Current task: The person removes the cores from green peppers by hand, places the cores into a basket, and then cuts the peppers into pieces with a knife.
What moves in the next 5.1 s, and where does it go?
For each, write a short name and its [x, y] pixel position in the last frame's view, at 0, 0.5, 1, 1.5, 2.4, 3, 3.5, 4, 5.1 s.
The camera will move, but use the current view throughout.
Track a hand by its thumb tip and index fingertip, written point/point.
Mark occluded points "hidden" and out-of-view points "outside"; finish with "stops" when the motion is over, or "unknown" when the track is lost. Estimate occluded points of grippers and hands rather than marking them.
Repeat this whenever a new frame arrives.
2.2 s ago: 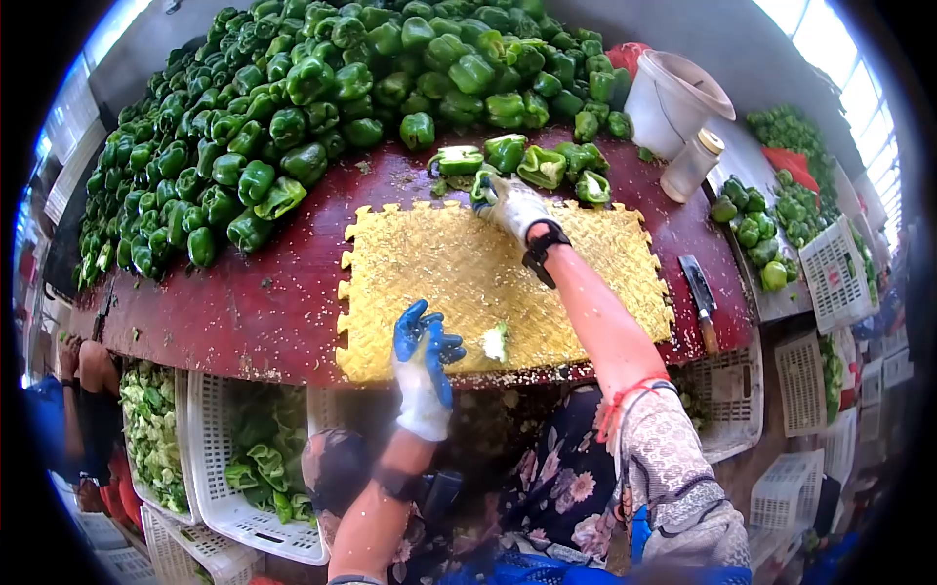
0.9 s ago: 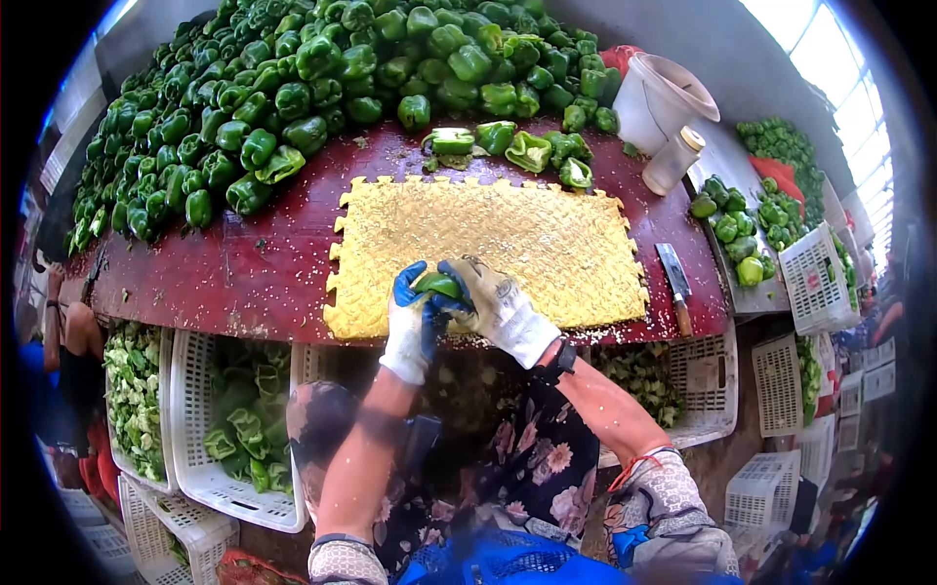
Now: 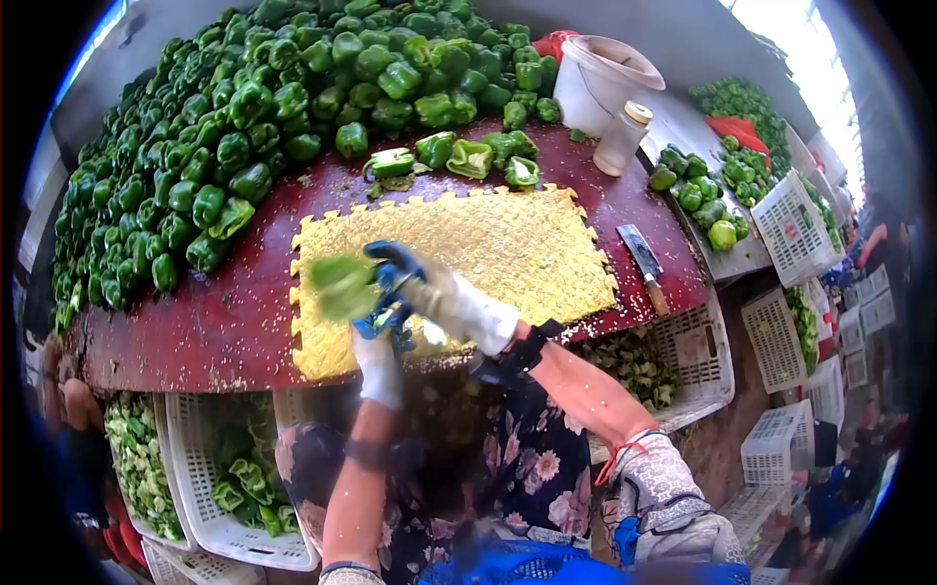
small green pepper half: [521, 171] [516, 170] [407, 297] [388, 303] [442, 228] [275, 326] hidden hidden hidden
open green pepper half: [468, 158] [468, 158] [468, 158] [468, 158] [468, 158] [468, 158] [476, 160] [409, 312] [411, 304]
left hand: [391, 309]/[372, 293] [438, 311]/[435, 290] [397, 302]/[387, 291] [390, 305]/[392, 298] [404, 317]/[360, 280] [270, 342]/[284, 302] [292, 307]/[318, 279] [370, 304]/[377, 295] [395, 311]/[402, 313]
right hand: [403, 264]/[395, 233] [510, 180]/[526, 160] [426, 307]/[404, 273] [398, 294]/[401, 279] [441, 242]/[441, 229] [459, 189]/[476, 165] [481, 183]/[490, 161] [410, 285]/[415, 248] [406, 299]/[416, 270]

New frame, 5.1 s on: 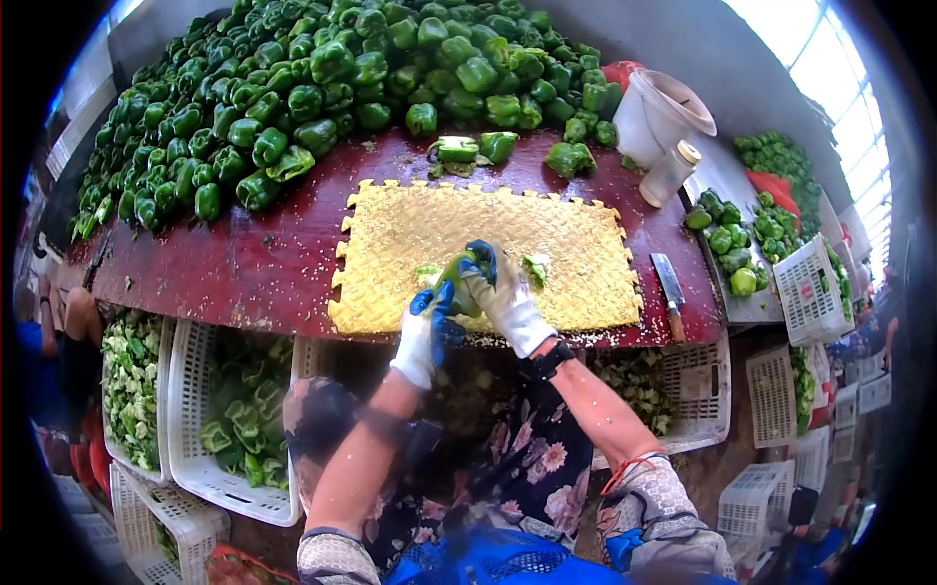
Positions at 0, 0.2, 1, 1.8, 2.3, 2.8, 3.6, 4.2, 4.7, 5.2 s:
open green pepper half: [461, 278] [442, 278] [483, 239] [424, 274] [388, 253] hidden hidden hidden hidden hidden
wrinkled green pepper: [570, 159] [570, 159] [570, 159] [570, 159] [570, 159] [570, 159] [551, 172] [470, 252] [438, 254] [455, 264]
pale pepper core: [536, 269] [536, 269] [536, 269] [536, 269] [536, 269] [565, 292] hidden hidden hidden hidden
left hand: [446, 281]/[451, 285] [437, 276]/[449, 274] [448, 290]/[438, 261] [416, 273]/[416, 260] [399, 276]/[386, 268] [528, 319]/[520, 282] [476, 297]/[468, 277] [466, 299]/[459, 287] [460, 299]/[456, 282] [424, 292]/[425, 284]
right hand: [461, 271]/[473, 248] [444, 290]/[455, 249] [494, 231]/[503, 209] [426, 286]/[435, 244] [419, 253]/[423, 226] [558, 308]/[563, 292] [545, 165]/[555, 152] [510, 231]/[511, 210] [435, 262]/[442, 227] [455, 277]/[450, 239]

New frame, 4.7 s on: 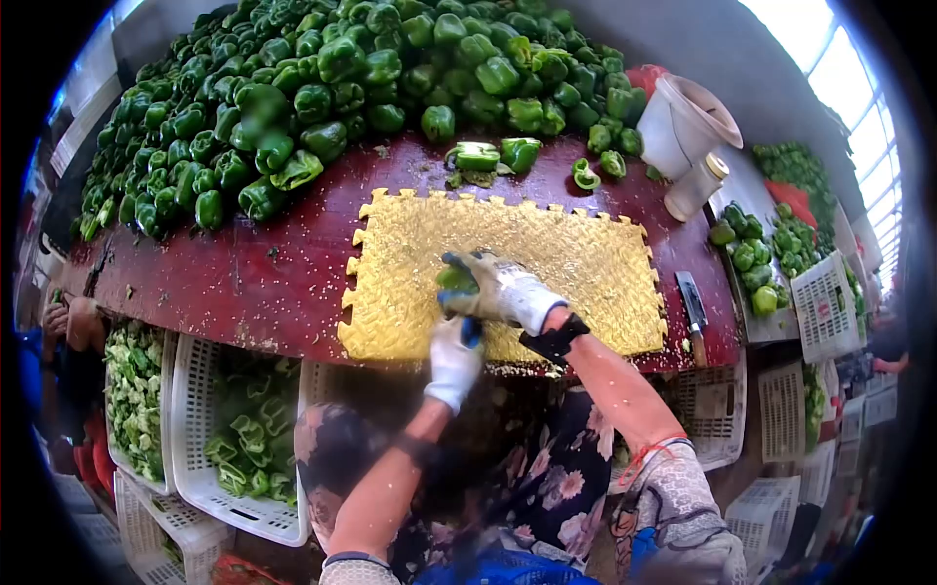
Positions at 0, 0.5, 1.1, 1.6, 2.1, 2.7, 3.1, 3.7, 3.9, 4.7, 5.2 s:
wrinkled green pepper: [458, 278] [477, 286] [488, 292] [473, 301] [471, 309] [476, 310] [471, 308] [465, 310] [470, 305] [461, 324] [470, 296]
left hand: [481, 325]/[477, 307] [443, 319]/[444, 310] [455, 306]/[464, 302] [480, 308]/[462, 287] [483, 319]/[446, 276] [484, 325]/[460, 282] [478, 322]/[459, 282] [465, 307]/[444, 268] [475, 316]/[461, 282] [446, 298]/[441, 268] [467, 309]/[444, 274]
right hand: [456, 289]/[463, 247] [476, 301]/[471, 259] [486, 293]/[481, 254] [490, 295]/[478, 266] [482, 321]/[482, 281] [475, 321]/[476, 291] [474, 312]/[475, 290] [454, 323]/[466, 289] [474, 293]/[470, 284] [456, 339]/[466, 299] [460, 300]/[466, 285]

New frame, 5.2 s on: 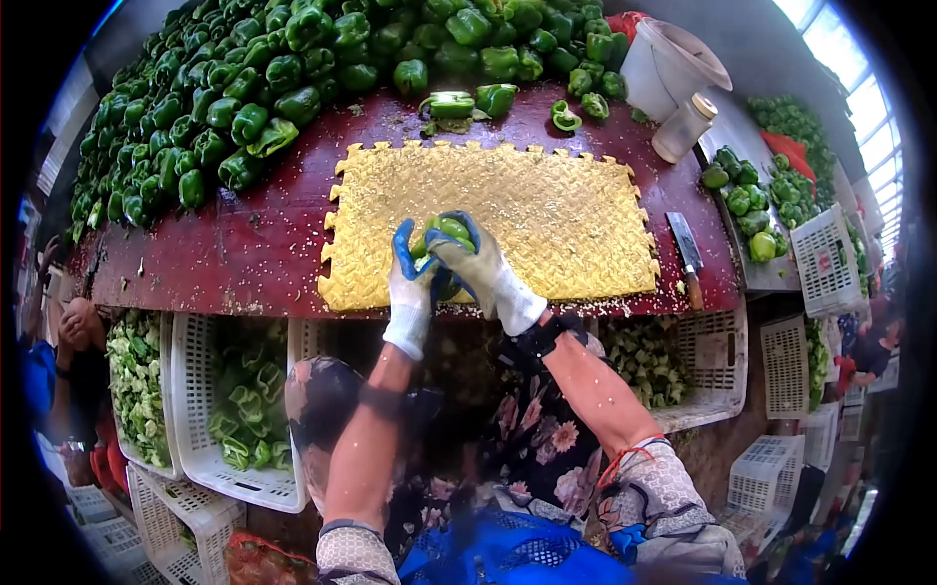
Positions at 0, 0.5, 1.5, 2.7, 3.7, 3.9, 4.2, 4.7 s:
wrinkled green pepper: [444, 237] [508, 185] hidden hidden hidden hidden hidden hidden
cut green pepper with stem: [449, 105] [449, 105] [443, 104] [433, 236] [437, 246] [449, 252] [521, 175] [262, 298]
pepper core with green stem: hidden [412, 244] [475, 214] stops
pale pepper core: hidden hidden hidden hidden hidden hidden [385, 241] [415, 239]
left hand: [440, 250]/[416, 217] [439, 238]/[402, 199] [418, 256]/[404, 236] [443, 247]/[415, 221] [445, 256]/[410, 213] [445, 255]/[412, 217] [363, 227]/[366, 211] [455, 253]/[443, 231]
right hand: [429, 238]/[436, 225] [502, 171]/[505, 166] [454, 118]/[461, 97] [454, 225]/[460, 199] [442, 249]/[454, 205] [460, 247]/[464, 219] [529, 175]/[543, 157] [412, 240]/[410, 171]

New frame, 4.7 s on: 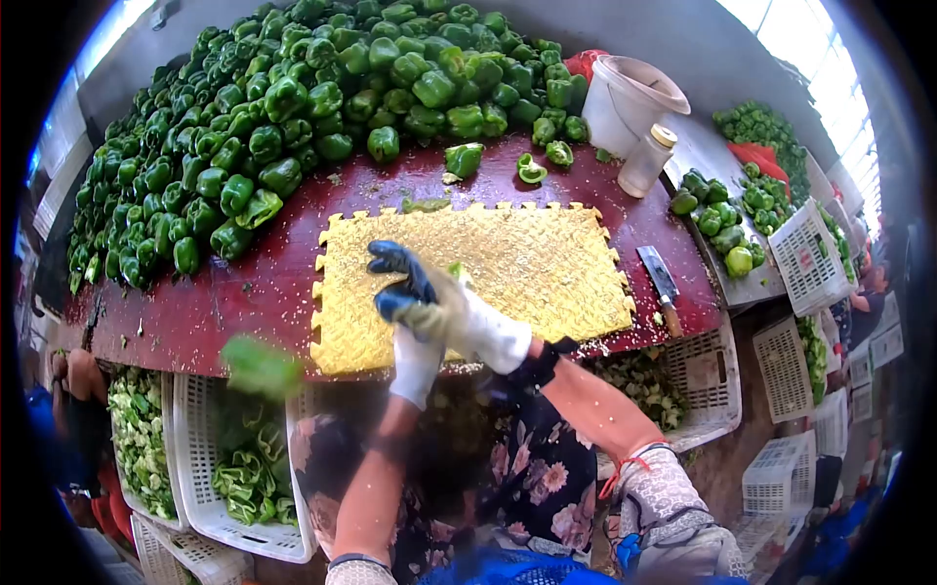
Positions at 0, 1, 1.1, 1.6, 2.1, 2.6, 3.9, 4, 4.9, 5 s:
green pepper half: [464, 159] [449, 224] [424, 266] [409, 310] [395, 307] [422, 312] [396, 281] [264, 375] hidden hidden
green pepper half with white pith: hidden [449, 148] [449, 148] [449, 148] [449, 148] [449, 148] [449, 148] [449, 148] [425, 197] [405, 259]
pale pepper core: [396, 304] [444, 298] stops
left hand: [435, 313]/[421, 294] [418, 301]/[409, 287] [404, 291]/[404, 275] [383, 302]/[396, 278] [382, 308]/[404, 308] [431, 318]/[393, 277] [404, 315]/[383, 295] [418, 322]/[398, 301] [434, 315]/[410, 285] [434, 315]/[407, 286]
right hand: [386, 312]/[381, 248] [467, 240]/[456, 207] [455, 275]/[433, 248] [434, 287]/[421, 273] [401, 321]/[395, 283] [419, 321]/[423, 288] [402, 291]/[401, 254] [381, 294]/[382, 237] [453, 209]/[445, 198] [449, 209]/[440, 196]

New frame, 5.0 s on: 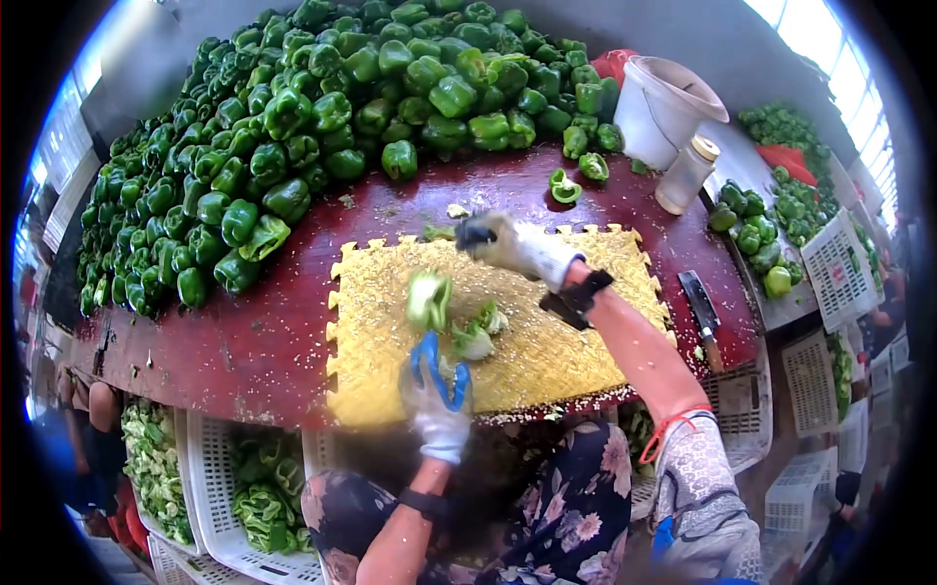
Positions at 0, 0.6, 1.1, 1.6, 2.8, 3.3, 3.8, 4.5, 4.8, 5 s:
green pepper half with white pith: [427, 300] [400, 309] [400, 309] [400, 309] [400, 309] [400, 309] [400, 309] [394, 341] [401, 365] [425, 376]
small green pepper piece: [564, 187] [564, 187] [559, 182] [535, 274] [435, 384] [462, 401] hidden hidden hidden hidden
dull green pepper scrap: [439, 233] [482, 220] [539, 316] stops
left hand: [462, 367]/[431, 336] [462, 368]/[437, 341] [468, 365]/[437, 334] [500, 352]/[468, 315] [445, 384]/[429, 366] [442, 385]/[441, 379] [388, 369]/[365, 353] [386, 365]/[365, 349] [399, 368]/[390, 352] [411, 376]/[427, 377]
right hand: [477, 241]/[466, 225] [483, 219]/[485, 203] [554, 192]/[559, 159] [536, 296]/[524, 255] [422, 395]/[424, 371] [459, 380]/[443, 368] [472, 321]/[477, 293] [407, 324]/[407, 295] [414, 373]/[412, 328] [421, 405]/[418, 355]

